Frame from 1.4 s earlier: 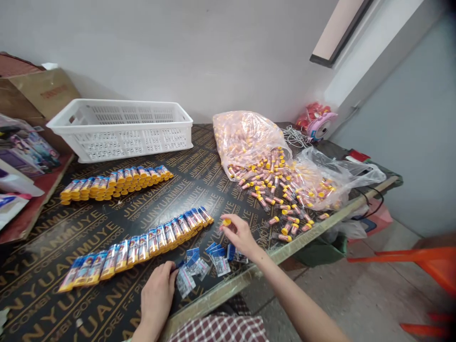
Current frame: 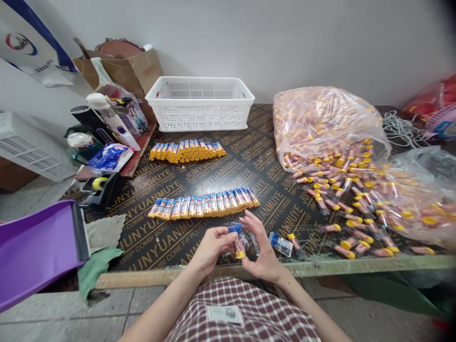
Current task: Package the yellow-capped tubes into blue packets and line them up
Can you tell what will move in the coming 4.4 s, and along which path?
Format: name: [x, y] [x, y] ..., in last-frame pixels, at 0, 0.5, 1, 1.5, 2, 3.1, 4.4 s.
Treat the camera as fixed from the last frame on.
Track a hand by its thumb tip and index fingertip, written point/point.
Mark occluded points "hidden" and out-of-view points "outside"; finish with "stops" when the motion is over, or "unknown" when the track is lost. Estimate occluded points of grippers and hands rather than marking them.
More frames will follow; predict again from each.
yellow-capped pink tube: [239, 247] [242, 249] [258, 200] [252, 196] hidden hidden hidden
clear packet with blue top: [236, 234] [237, 235] [256, 194] [250, 191] hidden hidden hidden
yellow-capped pink tube: hidden hidden hidden hidden hidden [291, 212] [219, 233]
clear packet with blue top: hidden hidden [225, 244] [226, 240] [225, 240] [226, 239] [208, 234]
left hand: [239, 234]/[240, 237] [242, 238]/[242, 238] [223, 234]/[220, 231] [222, 232]/[220, 235] [224, 233]/[217, 233] [226, 237]/[219, 241] [206, 232]/[205, 236]
right hand: [245, 254]/[245, 220] [246, 259]/[245, 223] [261, 206]/[259, 181] [258, 202]/[254, 177] [301, 177]/[311, 175] [288, 214]/[289, 208] [223, 235]/[216, 226]

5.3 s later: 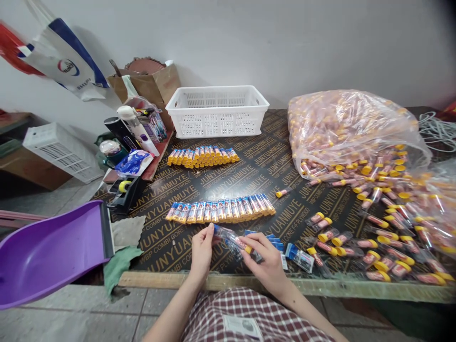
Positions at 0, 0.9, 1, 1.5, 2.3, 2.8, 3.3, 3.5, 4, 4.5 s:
yellow-capped pink tube: [241, 245] [249, 258] [249, 258] [246, 256] [179, 213] [172, 213] stops
clear packet with blue top: [224, 235] [246, 243] [246, 244] [242, 242] [181, 208] [175, 207] stops
yellow-capped pink tube: hidden hidden hidden hidden hidden [326, 247] [315, 240] [282, 239] [259, 245] [249, 249]
clear packet with blue top: hidden hidden hidden hidden [233, 242] [236, 245] [239, 238] [239, 233] [237, 231] [237, 229]
left hand: [216, 225]/[220, 232] [252, 248]/[251, 244] [252, 248]/[252, 244] [249, 246]/[248, 244] [186, 205]/[185, 208] [230, 236]/[227, 241] [239, 236]/[235, 236] [238, 230]/[234, 230] [231, 224]/[229, 230] [243, 231]/[238, 224]
right hand: [245, 250]/[238, 238] [255, 268]/[250, 229] [255, 268]/[251, 229] [249, 264]/[249, 227] [298, 237]/[296, 223] [319, 251]/[319, 249] [310, 242]/[313, 222] [286, 245]/[284, 238] [266, 256]/[262, 245] [261, 259]/[251, 244]

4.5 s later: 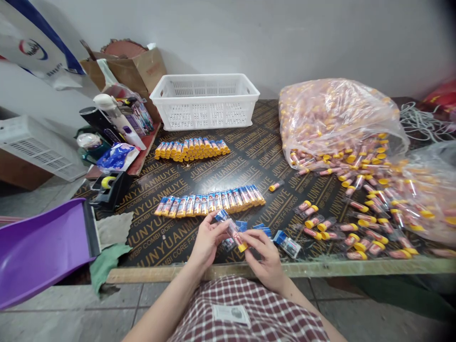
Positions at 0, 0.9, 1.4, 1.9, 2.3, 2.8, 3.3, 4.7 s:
yellow-capped pink tube: [237, 238] [243, 249] [227, 240] [185, 220] [160, 208] stops
clear packet with blue top: [225, 220] [239, 234] [223, 226] [186, 211] [163, 201] stops
yellow-capped pink tube: [274, 187] [274, 187] [274, 187] [276, 191] [278, 191] [269, 216] [256, 226] [246, 254]
clear packet with blue top: hidden hidden hidden [224, 237] [225, 235] [225, 234] [225, 222] [241, 239]
left hand: [231, 222]/[227, 215] [245, 238]/[245, 240] [228, 228]/[227, 230] unknown
right hand: [249, 248]/[238, 234] [248, 258]/[247, 222] [232, 246]/[234, 213] [274, 195]/[271, 185] [279, 193]/[273, 190] [270, 218]/[267, 209] [262, 234]/[259, 226] [250, 262]/[245, 226]

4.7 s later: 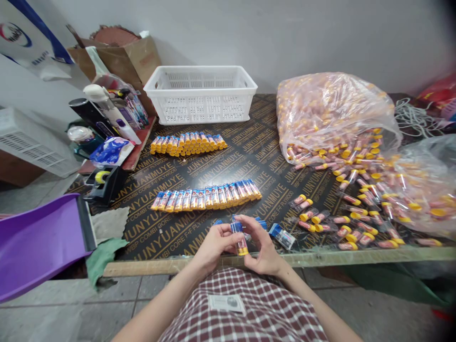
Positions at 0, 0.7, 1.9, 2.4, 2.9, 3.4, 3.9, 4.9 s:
yellow-capped pink tube: [242, 245] [242, 241] [256, 191] [256, 191] [256, 191] [256, 191] [256, 191] hidden
clear packet with blue top: [237, 231] [238, 228] [251, 182] [251, 182] [251, 182] [251, 182] [251, 182] hidden
yellow-capped pink tube: [299, 199] [299, 199] [296, 199] [283, 209] [254, 221] [239, 234] [245, 240] [247, 184]
clear packet with blue top: hidden hidden [220, 229] [227, 220] [226, 212] [232, 217] [240, 225] [242, 179]
left hand: [245, 236]/[244, 235] [245, 232]/[244, 230] [217, 226]/[212, 226] [227, 218]/[222, 216] [222, 206]/[221, 213] [237, 218]/[236, 212] [248, 229]/[247, 228] [249, 182]/[243, 179]
right hand: [246, 253]/[241, 219] [246, 251]/[247, 213] [295, 204]/[291, 199] [280, 207]/[277, 201] [258, 232]/[254, 219] [248, 241]/[245, 215] [249, 249]/[248, 212] [265, 185]/[261, 177]

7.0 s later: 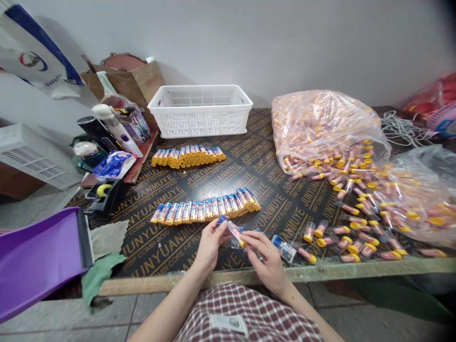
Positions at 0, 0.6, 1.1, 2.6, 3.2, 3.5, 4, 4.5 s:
yellow-capped pink tube: [237, 236] [246, 252] [247, 250] hidden hidden hidden hidden hidden
clear packet with blue top: [226, 224] [243, 237] [243, 236] hidden hidden hidden hidden hidden
yellow-capped pink tube: [309, 233] [309, 233] [309, 233] [306, 228] [251, 233] [248, 238] [239, 242] [248, 251]
clear packet with blue top: hidden hidden hidden [234, 235] [225, 224] [225, 225] [230, 227] [244, 237]
left hand: [227, 220]/[230, 221] [249, 244]/[248, 244] [250, 242]/[247, 244] [240, 239]/[233, 231] [228, 223]/[226, 225] [223, 219]/[221, 225] [234, 227]/[233, 225] [253, 246]/[250, 242]
right hand: [250, 248]/[240, 237] [250, 262]/[248, 224] [249, 262]/[251, 222] [307, 231]/[304, 221] [262, 243]/[252, 230] [259, 247]/[247, 233] [250, 251]/[244, 229] [251, 260]/[249, 222]

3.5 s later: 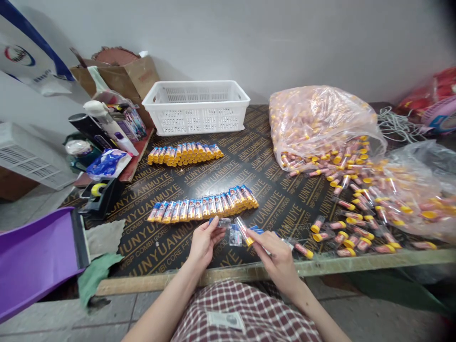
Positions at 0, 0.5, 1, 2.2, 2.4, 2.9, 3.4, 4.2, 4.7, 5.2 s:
yellow-capped pink tube: [245, 235] [236, 239] [246, 248] [224, 198] [225, 200] hidden hidden hidden hidden hidden
clear packet with blue top: [223, 222] [227, 224] [242, 234] [223, 191] [222, 193] hidden hidden hidden hidden hidden
yellow-capped pink tube: [318, 225] [318, 225] [318, 225] [318, 225] [318, 225] [312, 219] [269, 223] [257, 230] [248, 231] [248, 233]
clear packet with blue top: [235, 237] [235, 237] [235, 237] [235, 237] [235, 237] [236, 237] [232, 244] [230, 228] [224, 222] [223, 222]
left hand: [220, 216]/[219, 223] [232, 224]/[230, 222] [250, 243]/[248, 238] [236, 194]/[225, 185] [235, 194]/[225, 187] [233, 232]/[232, 231] [228, 239]/[226, 244] [229, 226]/[225, 224] [219, 215]/[219, 219] [218, 215]/[218, 221]
right hand: [256, 243]/[245, 230] [247, 247]/[242, 226] [249, 257]/[246, 219] [268, 231]/[274, 207] [287, 219]/[289, 208] [310, 221]/[314, 209] [268, 225]/[270, 216] [262, 236]/[257, 228] [255, 245]/[250, 232] [255, 245]/[249, 232]

